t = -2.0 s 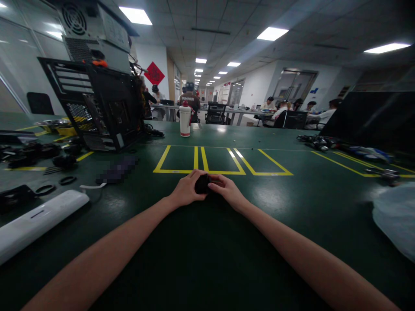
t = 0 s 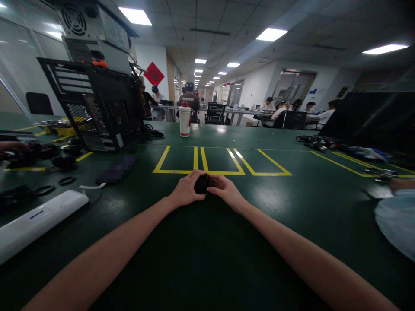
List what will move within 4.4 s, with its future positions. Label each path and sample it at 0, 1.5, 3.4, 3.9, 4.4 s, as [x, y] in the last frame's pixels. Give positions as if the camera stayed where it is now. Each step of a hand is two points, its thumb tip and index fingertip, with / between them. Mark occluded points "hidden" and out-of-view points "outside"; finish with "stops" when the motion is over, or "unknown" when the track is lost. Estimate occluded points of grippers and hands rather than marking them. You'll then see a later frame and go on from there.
small black round plastic part: [202, 184] [203, 184] outside outside [134, 305]
right hand: [209, 190]/[209, 177] [212, 187]/[211, 174] outside/[148, 259] outside/[135, 268] outside/[141, 270]

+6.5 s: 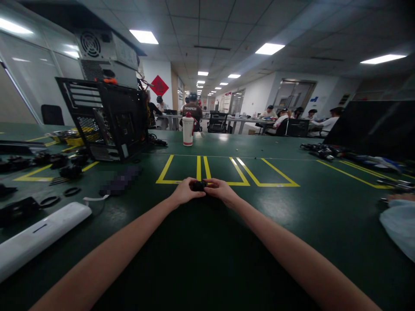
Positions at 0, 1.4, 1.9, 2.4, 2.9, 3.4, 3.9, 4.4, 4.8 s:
left hand: [204, 195]/[199, 182] [206, 196]/[207, 175] stops

